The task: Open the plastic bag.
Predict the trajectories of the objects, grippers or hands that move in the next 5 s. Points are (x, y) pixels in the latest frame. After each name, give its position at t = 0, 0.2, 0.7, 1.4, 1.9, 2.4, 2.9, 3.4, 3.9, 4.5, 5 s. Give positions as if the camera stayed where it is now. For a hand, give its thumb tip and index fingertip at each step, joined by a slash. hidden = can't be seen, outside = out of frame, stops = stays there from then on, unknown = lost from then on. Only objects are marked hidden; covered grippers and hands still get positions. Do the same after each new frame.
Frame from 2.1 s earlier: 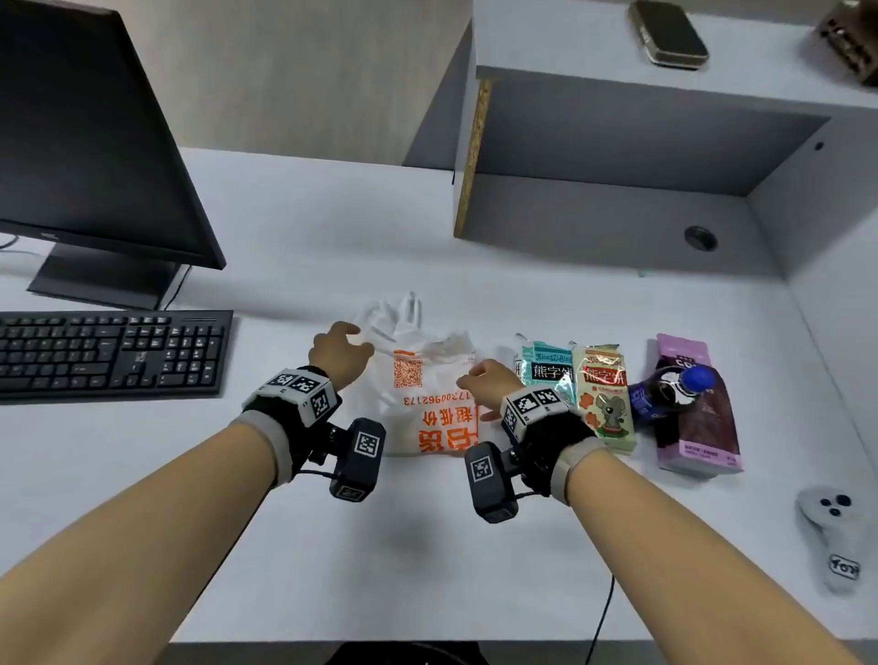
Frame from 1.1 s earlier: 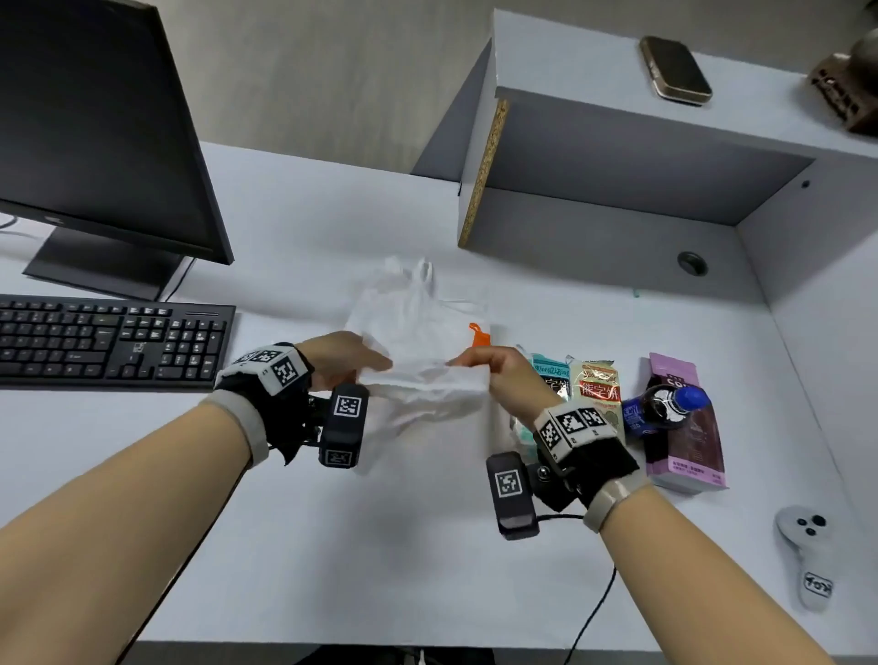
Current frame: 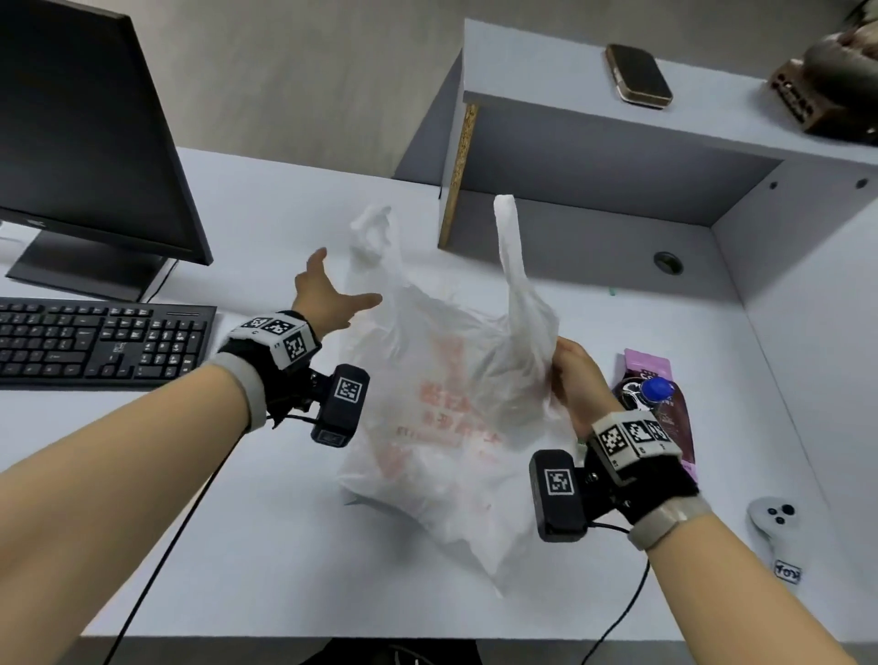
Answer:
white plastic bag with orange print: (447, 404) (465, 414) (440, 398) (414, 389) (413, 453) (430, 407) (452, 352) (433, 367) (403, 377) (430, 357) (403, 415)
left hand: (381, 294)/(327, 249) (424, 270)/(376, 280) (391, 294)/(389, 296) (364, 291)/(372, 289) (412, 329)/(371, 275) (351, 279)/(350, 284) (338, 241)/(341, 234) (335, 310)/(341, 321) (330, 286)/(336, 279) (349, 339)/(358, 348) (325, 346)/(313, 353)
right hand: (536, 354)/(521, 355) (549, 351)/(532, 362) (527, 343)/(524, 371) (441, 382)/(440, 326) (437, 410)/(427, 434) (450, 373)/(477, 402) (488, 329)/(542, 265) (447, 403)/(448, 386) (452, 420)/(491, 419) (423, 419)/(408, 367) (446, 464)/(468, 472)

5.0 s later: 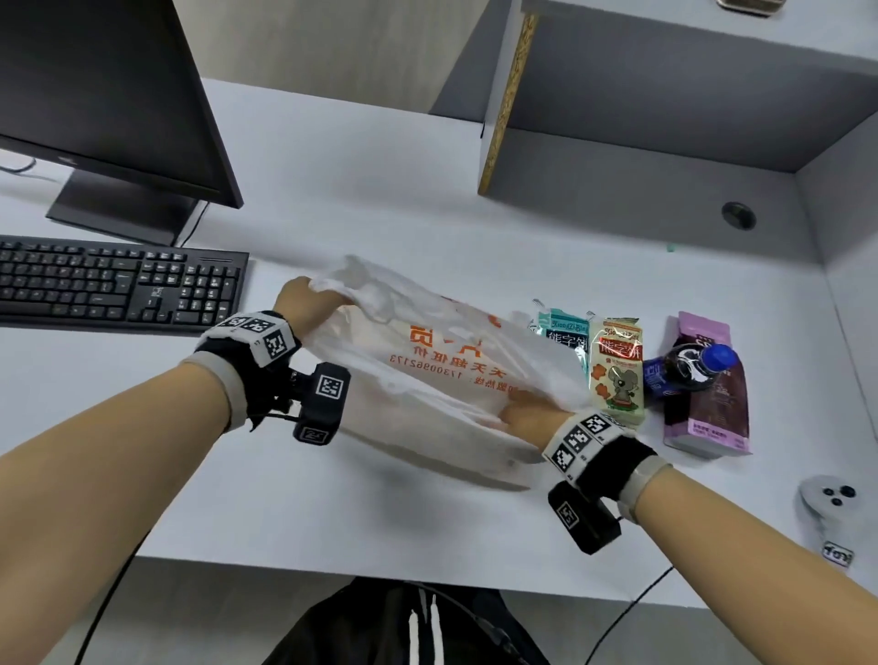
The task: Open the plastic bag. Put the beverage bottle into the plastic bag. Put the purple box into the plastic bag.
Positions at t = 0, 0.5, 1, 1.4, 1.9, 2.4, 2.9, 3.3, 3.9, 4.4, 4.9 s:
white plastic bag with orange print: (439, 373) (440, 332) (430, 378) (436, 377) (431, 400) (437, 398) (444, 387) (438, 387) (394, 390) (381, 363) (394, 377)
cola bottle with blue cap: (687, 367) (687, 367) (687, 367) (687, 367) (687, 367) (687, 367) (691, 369) (706, 360) (451, 383) (344, 386) (361, 385)
left hand: (359, 298)/(347, 305) (337, 272)/(313, 257) (405, 403)/(413, 385) (374, 448)/(393, 389) (395, 417)/(401, 354) (395, 450)/(425, 364) (418, 407)/(419, 369) (382, 406)/(391, 364) (331, 371)/(361, 363) (328, 397)/(328, 400) (375, 395)/(364, 359)
right hand: (482, 424)/(502, 433) (495, 372)/(488, 326) (467, 417)/(464, 373) (473, 399)/(472, 322) (485, 442)/(473, 372) (484, 397)/(474, 371) (670, 370)/(730, 357) (676, 361)/(716, 353) (434, 358)/(434, 360) (350, 385)/(374, 388) (570, 339)/(555, 350)

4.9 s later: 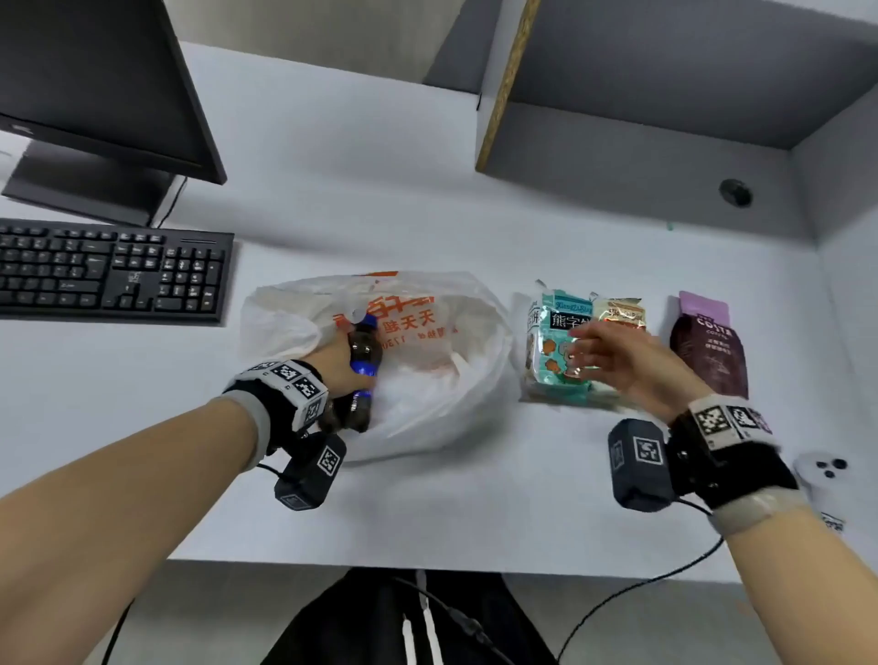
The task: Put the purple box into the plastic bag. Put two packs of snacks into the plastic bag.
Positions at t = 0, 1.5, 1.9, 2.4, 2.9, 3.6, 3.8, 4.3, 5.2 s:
white plastic bag with orange print: (395, 363) (342, 367) (413, 386) (408, 348) (409, 372) (433, 372) (433, 368) (407, 387) (434, 363)
cola bottle with blue cap: (361, 373) (418, 456) (365, 411) (378, 371) (370, 363) (357, 351) stops
purple Costa coffee box: (709, 351) (459, 391) (495, 369) (418, 355) (415, 347) (408, 344) (418, 344) (431, 376) (431, 376)
teal snack pack: (558, 346) (558, 346) (558, 346) (558, 346) (558, 346) (568, 327) (562, 329) (472, 328) (394, 353)
left hand: (377, 383)/(363, 346) (422, 422)/(416, 428) (388, 406)/(368, 394) (387, 388)/(378, 377) (423, 374)/(395, 321) (451, 395)/(448, 361) (403, 350)/(407, 332) (295, 324)/(290, 273) (356, 268)/(341, 242)
right hand: (585, 320)/(567, 332) (477, 359)/(481, 386) (496, 336)/(483, 362) (417, 326)/(409, 350) (453, 373)/(455, 345) (556, 357)/(579, 312) (551, 357)/(575, 304) (466, 289)/(442, 325) (604, 349)/(648, 330)

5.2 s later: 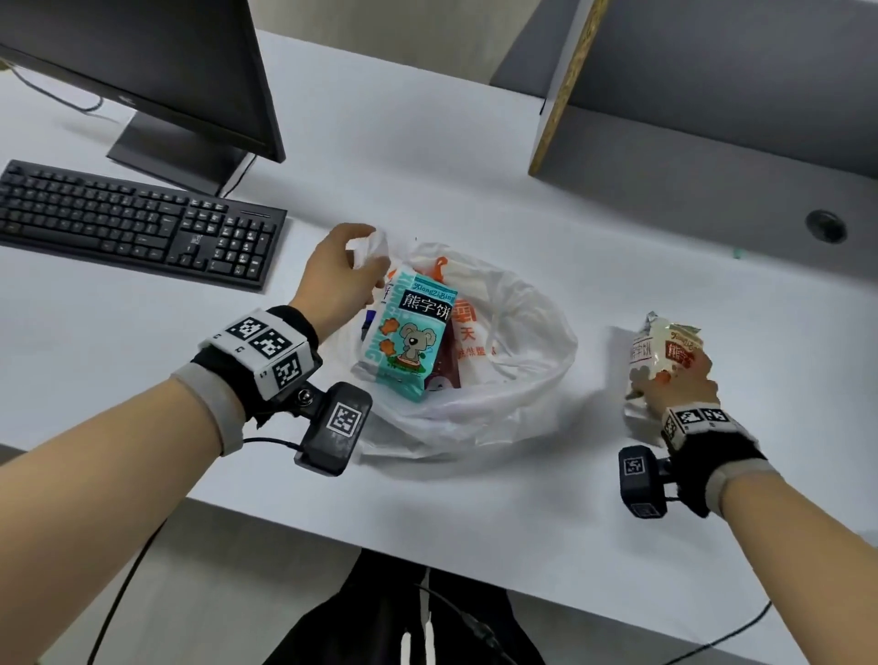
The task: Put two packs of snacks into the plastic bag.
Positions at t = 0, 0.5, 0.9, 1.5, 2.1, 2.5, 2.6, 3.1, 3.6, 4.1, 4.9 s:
white plastic bag with orange print: (446, 357) (420, 377) (447, 352) (474, 348) (473, 361) (461, 354) (462, 354) (458, 349) (460, 354) (460, 361) (471, 373)
purple Costa coffee box: (444, 363) (444, 363) (444, 363) (444, 363) (444, 363) (444, 363) (444, 363) (444, 363) (444, 363) (424, 339) (452, 338)
teal snack pack: (409, 333) (409, 333) (409, 333) (409, 333) (442, 292) (431, 291) (433, 292) (432, 292) (433, 297) (462, 308) (498, 346)
cream snack pack: (661, 358) (467, 291) (446, 290) (496, 315) (496, 321) (509, 329) (514, 332) hidden hidden hidden hidden
left hand: (381, 251)/(374, 225) (358, 239)/(358, 270) (459, 286)/(438, 243) (503, 334)/(489, 286) (431, 292)/(424, 268) (396, 334)/(403, 292) (391, 338)/(407, 294) (388, 328)/(401, 290) (422, 322)/(408, 280) (423, 328)/(434, 306) (464, 407)/(449, 406)
right hand: (636, 374)/(691, 362) (480, 273)/(455, 281) (464, 280)/(447, 283) (553, 311)/(550, 325) (486, 314)/(477, 298) (510, 359)/(506, 313) (517, 361)/(514, 319) (412, 296)/(427, 304) (414, 302)/(421, 312) (448, 309)/(453, 318) (495, 359)/(525, 338)

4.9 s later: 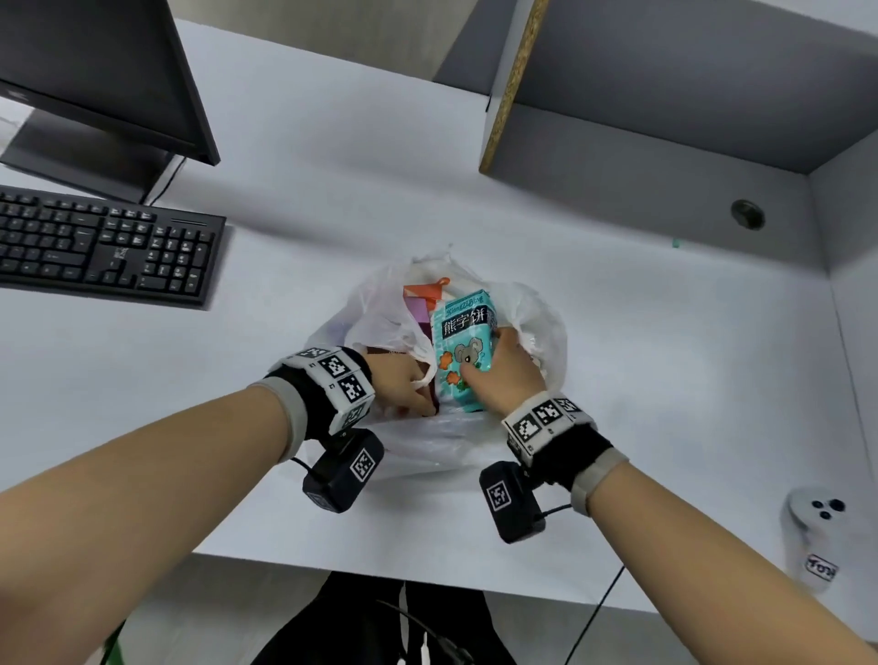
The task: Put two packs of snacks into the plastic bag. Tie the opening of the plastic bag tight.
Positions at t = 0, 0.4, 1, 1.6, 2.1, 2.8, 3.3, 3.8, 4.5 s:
white plastic bag with orange print: (439, 377) (439, 373) (433, 380) (452, 396) (450, 401) (493, 411) (490, 397) (483, 385) (484, 387)
purple Costa coffee box: (417, 343) (411, 391) (399, 362) (399, 362) (388, 365) hidden hidden hidden hidden
teal snack pack: (464, 348) (459, 381) (470, 403) (470, 378) hidden hidden hidden hidden hidden
cream snack pack: hidden (515, 361) (507, 385) (529, 390) (539, 384) hidden hidden hidden hidden
left hand: (435, 414)/(418, 414) (446, 379)/(455, 360) (473, 430)/(456, 386) (466, 401)/(453, 381) (359, 206)/(359, 214) (448, 63)/(459, 127) (549, 275)/(565, 190) (551, 206)/(554, 244) (525, 209)/(524, 242)
right hand: (462, 361)/(490, 337) (453, 403)/(482, 361) (493, 414)/(535, 382) (608, 395)/(610, 391) (588, 313)/(593, 304) (783, 151)/(772, 178) (576, 207)/(566, 224) (545, 231)/(548, 202) (588, 209)/(604, 224)

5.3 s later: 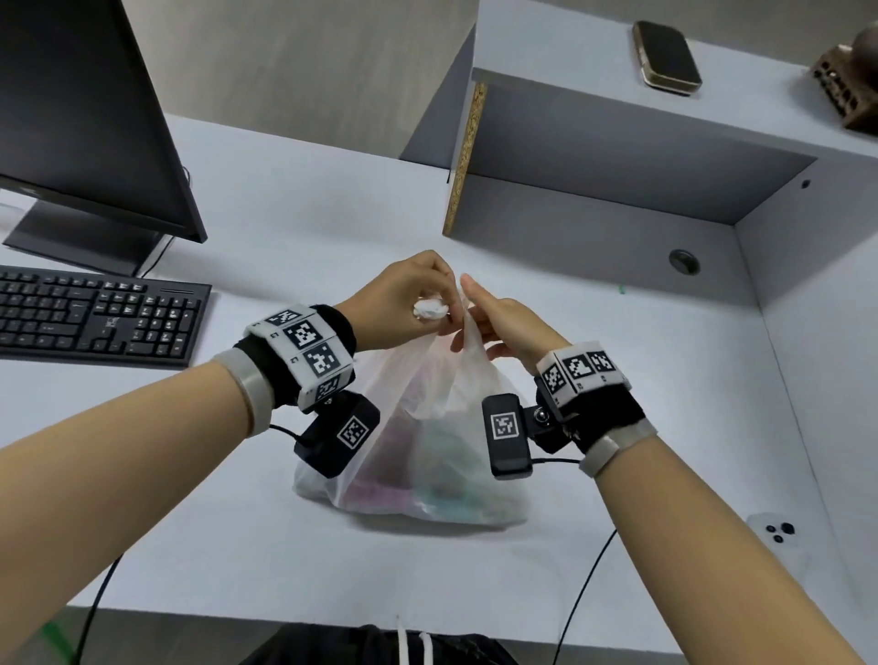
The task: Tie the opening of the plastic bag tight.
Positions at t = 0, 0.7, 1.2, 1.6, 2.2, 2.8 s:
white plastic bag with orange print: (423, 439) (428, 426) (418, 433) (422, 433) (419, 418) (433, 365)
left hand: (456, 323)/(461, 320) (394, 312)/(403, 318) (324, 363)/(325, 403) (330, 357)/(334, 374) (365, 351)/(349, 381) (381, 308)/(365, 321)
right hand: (462, 278)/(442, 333) (517, 324)/(513, 328) (549, 384)/(546, 382) (532, 386)/(527, 398) (494, 387)/(516, 402) (501, 354)/(524, 368)

